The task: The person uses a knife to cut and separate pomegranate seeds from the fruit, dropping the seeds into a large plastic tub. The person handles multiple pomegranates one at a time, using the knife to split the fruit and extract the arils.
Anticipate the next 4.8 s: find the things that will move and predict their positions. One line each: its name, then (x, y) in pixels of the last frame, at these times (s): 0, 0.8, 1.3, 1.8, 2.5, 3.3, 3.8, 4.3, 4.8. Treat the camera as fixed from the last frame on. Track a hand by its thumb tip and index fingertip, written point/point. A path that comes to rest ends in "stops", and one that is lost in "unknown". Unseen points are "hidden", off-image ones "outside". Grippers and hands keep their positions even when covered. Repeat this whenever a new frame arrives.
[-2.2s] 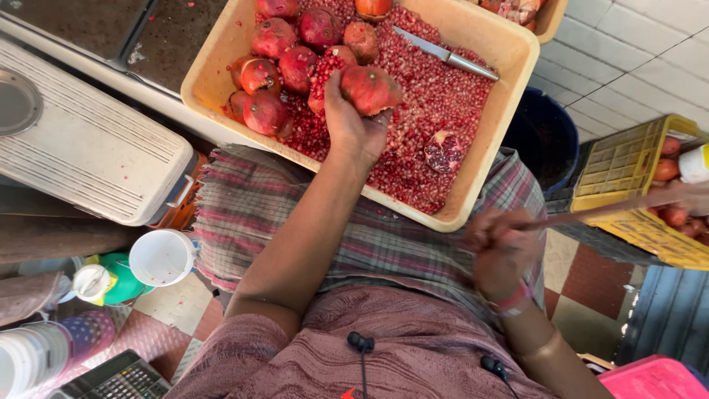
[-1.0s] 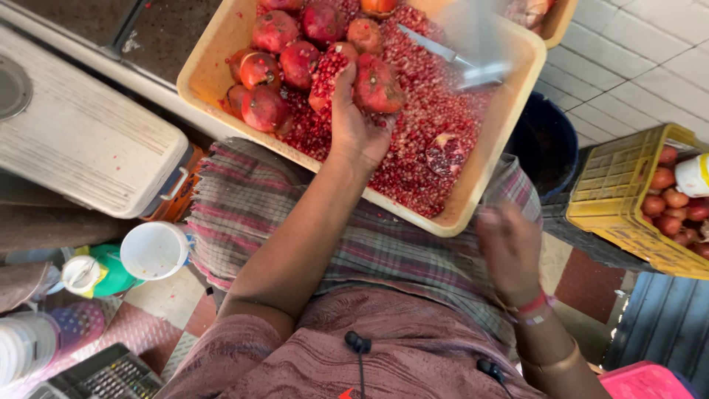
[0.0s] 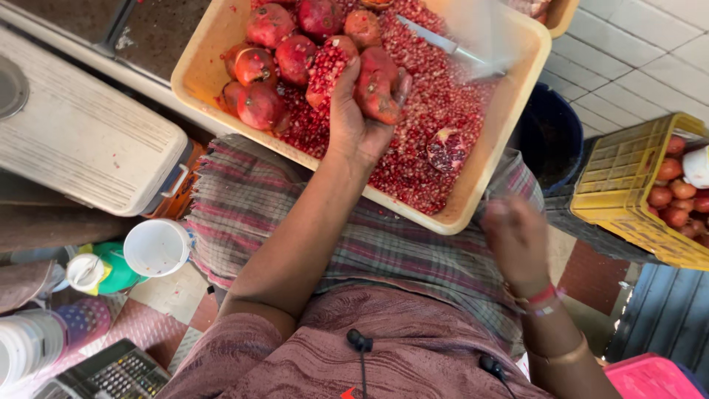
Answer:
metal spatula: (487, 78) (657, 181) (435, 111) (649, 196) (554, 116) (546, 75) (474, 40) (410, 52) (434, 48)
large pomegranate half: (379, 84) (383, 82) (375, 88) (382, 88) (397, 62) hidden hidden hidden hidden
pomegranate half: (446, 150) (446, 150) (446, 150) (446, 150) (446, 150) (444, 135) (422, 140) (415, 149) (427, 136)
left hand: (352, 60)/(370, 51) (358, 57)/(371, 48) (352, 71)/(380, 59) (355, 64)/(374, 60) (355, 52)/(367, 77) (456, 118)/(454, 116) (437, 144)/(422, 108) (419, 153)/(429, 130) (428, 140)/(422, 120)
right hand: (493, 205)/(490, 223) (546, 225)/(519, 226) (470, 204)/(473, 210) (556, 234)/(530, 237) (510, 209)/(497, 226) (479, 184)/(482, 194) (439, 152)/(437, 133) (426, 162)/(420, 133) (431, 150)/(434, 123)

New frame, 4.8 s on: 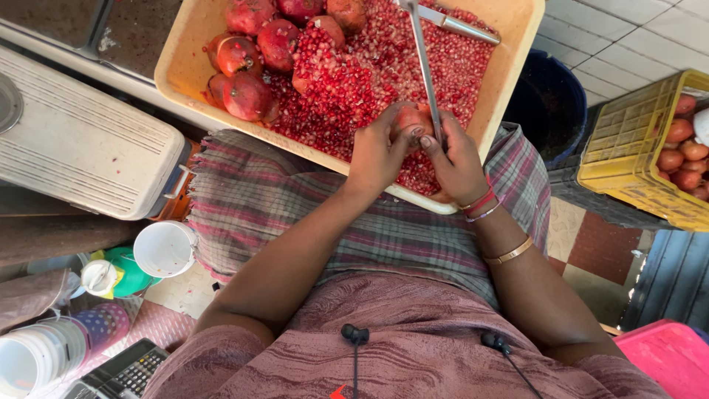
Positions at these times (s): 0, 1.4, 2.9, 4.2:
metal spatula: (418, 31) (437, 93) hidden (437, 96)
pomegranate half: (411, 124) (363, 82) (377, 84) (377, 82)
left hand: (418, 127)/(411, 107) (331, 48)/(362, 43) (347, 65)/(368, 61) (337, 63)/(371, 53)
right hand: (421, 137)/(424, 109) (472, 196)/(468, 198) (466, 196)/(460, 199) (463, 191)/(457, 186)

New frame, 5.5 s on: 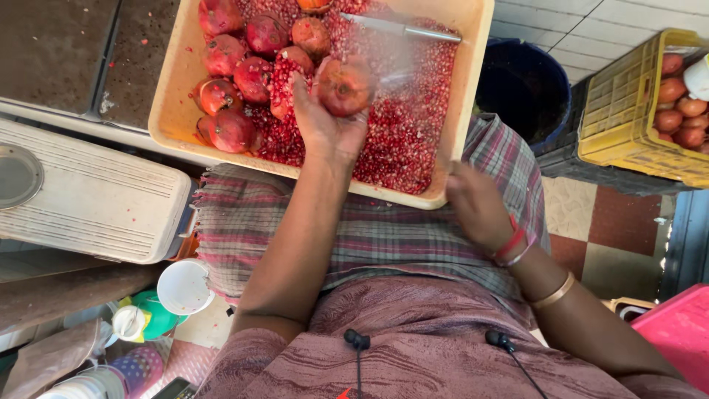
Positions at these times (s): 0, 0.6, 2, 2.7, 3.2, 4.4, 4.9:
metal spatula: (401, 89) (571, 118) (413, 40) (462, 37) (449, 44) (347, 148) (347, 148)
steel knife: (403, 29) (403, 29) (403, 29) (403, 29) (403, 29) (395, 37) (459, 52)
pomegranate half: (294, 61) (294, 61) hidden (369, 121) (316, 111) (310, 84) outside
pomegranate half: (279, 107) (279, 107) (279, 107) (406, 129) (406, 133) hidden hidden
left hand: (296, 80)/(328, 59) (289, 85)/(324, 68) (305, 105)/(288, 49) (378, 115)/(385, 107) (294, 90)/(319, 81) (341, 107)/(292, 59) outside
right hand: (449, 178)/(445, 183) (493, 185)/(477, 194) (410, 142)/(408, 151) (388, 149)/(403, 117) (405, 131)/(418, 105) (407, 47)/(407, 35) (450, 82)/(448, 75)

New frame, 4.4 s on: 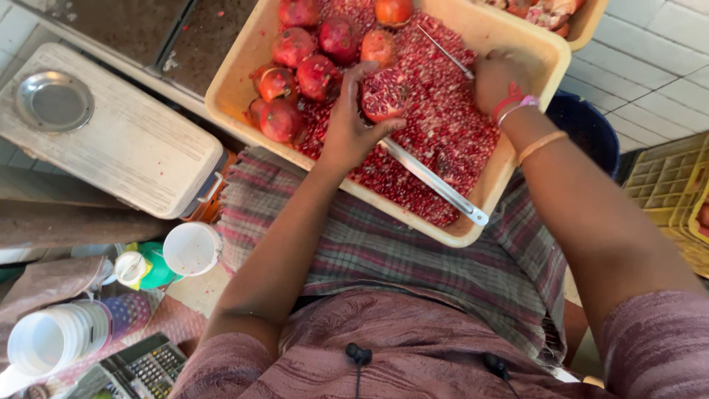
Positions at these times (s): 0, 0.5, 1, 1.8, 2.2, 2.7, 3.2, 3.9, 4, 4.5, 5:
steel knife: (465, 70) (533, 100) (494, 13) (478, 29) (481, 26) (483, 32) (503, 118) (529, 140) (532, 143) (516, 141) (490, 111)
pomegranate half: (383, 95) outside (471, 1) (470, 3) outside (439, 26) (425, 59) (406, 102) stops
pomegranate half: hidden hidden (449, 177) (449, 177) (449, 177) (449, 177) (449, 177) (457, 116) (458, 106) (466, 51) outside
left hand: (403, 124)/(371, 68) (474, 14)/outside (469, 27)/outside (474, 21)/outside (475, 12)/outside (429, 65)/(446, 1) (406, 144)/(418, 100) (459, 193)/(461, 188) (454, 184)/(466, 174) (469, 75)/(476, 41) (463, 5)/outside
right hand: (474, 82)/(477, 70) (513, 126)/(512, 119) (487, 41)/(498, 37) (481, 46)/(484, 52) (487, 53)/(493, 50) (486, 58)/(496, 46) (490, 124)/(493, 120) (507, 145)/(502, 142) (509, 148)/(502, 146) (491, 158)/(485, 154) (472, 134)/(472, 123)

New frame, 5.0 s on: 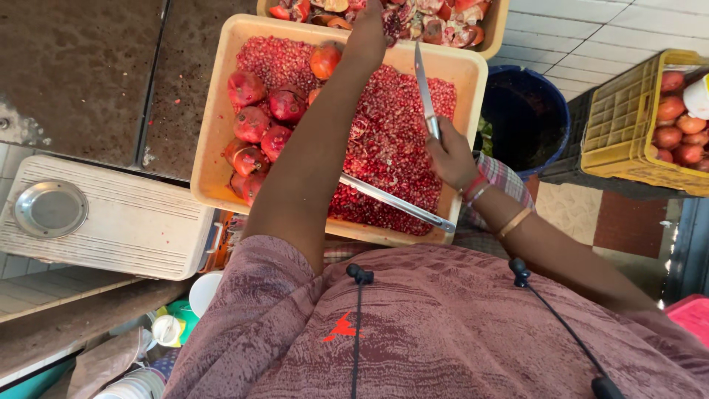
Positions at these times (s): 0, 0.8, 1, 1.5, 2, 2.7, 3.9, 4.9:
metal spatula: (361, 186) (361, 186) (361, 186) (361, 186) (361, 186) (361, 186) (373, 182) (340, 111)
steel knife: (430, 113) (392, 30) (389, 36) (423, 18) (412, 12) hidden (376, 132) (376, 132)
pomegranate half: (388, 22) (394, 21) (395, 21) (399, 20) (397, 15) (395, 8) (339, 177) (362, 194)
left hand: (385, 35)/(378, 5) (380, 28)/(379, 30) (380, 27)/(379, 30) (376, 8)/(380, 20) (388, 14)/(381, 8) (384, 14)/(377, 5) (341, 190)/(331, 158) (337, 167)/(377, 160)
right hand: (427, 136)/(423, 127) (411, 65)/(416, 53) (411, 66)/(422, 36) (429, 61)/(445, 48) (422, 54)/(433, 16) (428, 67)/(425, 51) (409, 210)/(420, 205) (376, 204)/(366, 183)

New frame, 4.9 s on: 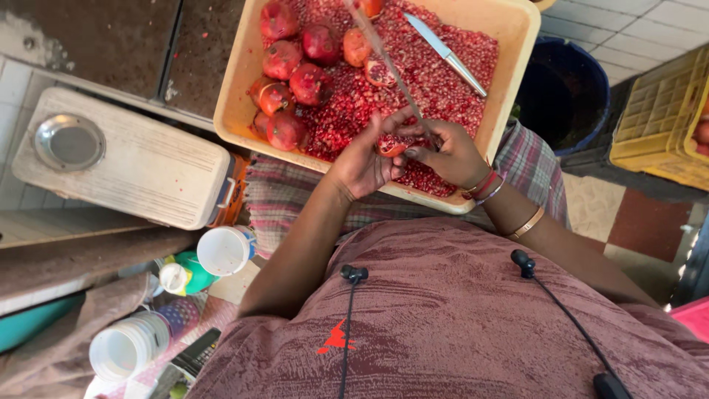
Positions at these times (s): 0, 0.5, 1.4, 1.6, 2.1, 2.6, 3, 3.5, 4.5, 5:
metal spatula: (379, 50) (381, 50) (389, 84) (467, 52) (382, 103) (471, 52) (440, 68) (408, 85) (492, 50) (464, 61)
pomegranate half: (381, 71) (381, 71) (381, 71) (381, 71) (381, 71) (381, 71) (381, 71) (381, 71) (381, 71) (352, 63)
pomegranate half: (392, 143) (400, 130) (330, 79) (339, 83) (341, 82) (344, 82) (347, 88) (343, 89) hidden hidden
left hand: (373, 107)/(415, 106) (391, 127)/(395, 104) (303, 64)/(325, 66) (313, 78)/(332, 69) (319, 69)/(336, 56) (323, 79)/(342, 67) (315, 80)/(346, 65) (315, 83)/(333, 74) unknown
right hand: (408, 152)/(400, 129) (402, 142)/(408, 128) (432, 138)/(440, 159) (464, 146)/(463, 155) (433, 147)/(442, 158) (471, 143)/(471, 152) (463, 145)/(462, 149) (451, 152)/(458, 160) (488, 141)/(483, 162) (482, 146)/(478, 161)

